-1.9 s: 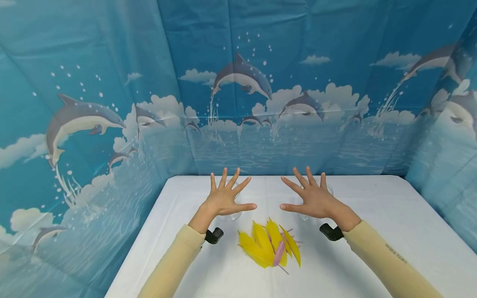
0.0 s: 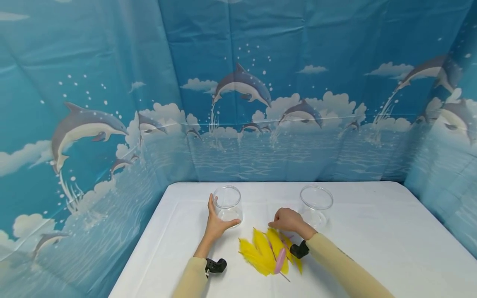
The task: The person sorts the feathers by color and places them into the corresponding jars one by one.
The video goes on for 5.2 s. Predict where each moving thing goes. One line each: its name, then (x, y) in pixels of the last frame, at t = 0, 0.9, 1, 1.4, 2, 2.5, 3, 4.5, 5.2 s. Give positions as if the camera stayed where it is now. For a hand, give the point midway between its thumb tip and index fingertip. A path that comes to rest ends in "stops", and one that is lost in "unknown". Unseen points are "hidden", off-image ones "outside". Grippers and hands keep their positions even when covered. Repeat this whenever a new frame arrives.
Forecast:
yellow feather: (276, 243) (276, 244) (276, 242) (276, 236) (246, 190) (236, 193) (229, 212) (229, 212) hidden
yellow feather: hidden hidden hidden hidden (281, 253) (281, 253) (281, 253) (277, 247) (248, 199)
right hand: (280, 227) (278, 229) (278, 228) (276, 215) (260, 172) (248, 178) (260, 192) (276, 225) (264, 183)

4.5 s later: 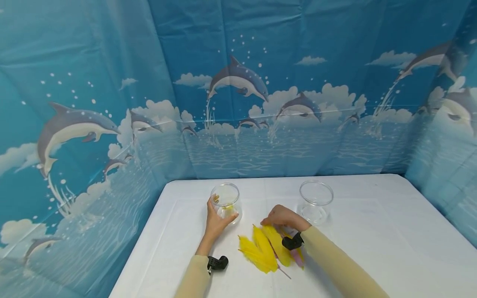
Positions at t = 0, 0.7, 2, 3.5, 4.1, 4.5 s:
yellow feather: (277, 245) (246, 197) (229, 206) (229, 206) (229, 206) hidden
narrow yellow feather: (298, 251) (298, 251) (298, 251) (285, 242) (250, 191) (235, 182)
right hand: (276, 222) (262, 180) (275, 207) (284, 222) (263, 173) (247, 168)

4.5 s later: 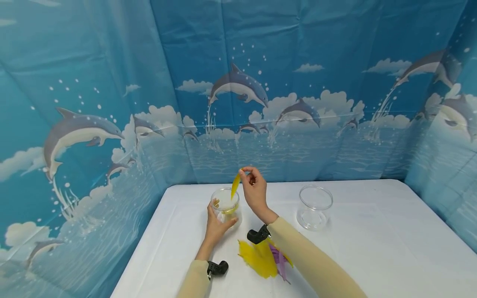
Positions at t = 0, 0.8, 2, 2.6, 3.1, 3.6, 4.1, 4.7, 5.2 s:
narrow yellow feather: (236, 185) (226, 199) (226, 199) (226, 199) (226, 199) (226, 199) hidden hidden hidden
yellow feather: (264, 251) (264, 251) (262, 249) (265, 245) (260, 221) (243, 185) (229, 193) (229, 206) (229, 206)
right hand: (247, 172) (248, 193) (263, 232) (268, 226) (269, 201) (263, 171) (244, 180) (253, 199) (273, 231)

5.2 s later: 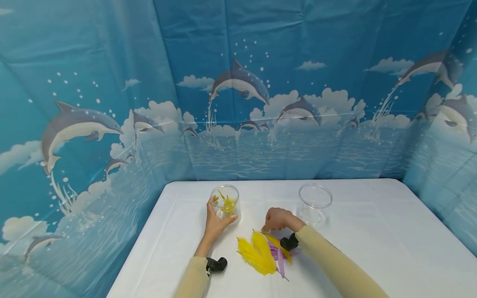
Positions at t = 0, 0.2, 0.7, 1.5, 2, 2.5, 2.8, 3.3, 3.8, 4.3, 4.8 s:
narrow yellow feather: (279, 245) (278, 245) (277, 245) (266, 221) (246, 181) (229, 188) (228, 205) (228, 205) hidden hidden hidden
right hand: (272, 229) (273, 232) (271, 236) (270, 204) (264, 170) (245, 176) (243, 182) (257, 209) (262, 232) (260, 234) (264, 219)

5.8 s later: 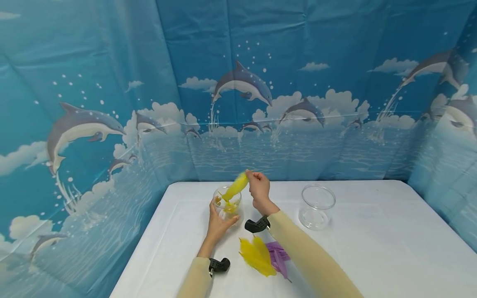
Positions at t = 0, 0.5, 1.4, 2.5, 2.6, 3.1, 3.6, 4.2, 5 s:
yellow feather: (262, 251) (262, 251) (262, 251) (263, 234) (259, 222) (238, 187) (231, 197) stops
right hand: (255, 173) (253, 188) (264, 235) (267, 214) (265, 204) (254, 170) (240, 183) (257, 195) (252, 240)

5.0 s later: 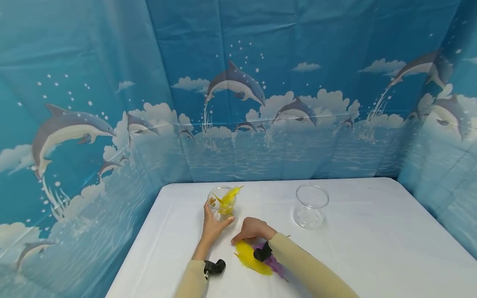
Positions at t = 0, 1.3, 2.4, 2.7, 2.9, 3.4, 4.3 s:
yellow feather: (249, 254) (244, 222) (226, 197) (228, 197) stops
right hand: (247, 240) (253, 202) (237, 182) (243, 186) (251, 189) (250, 217) (248, 239)

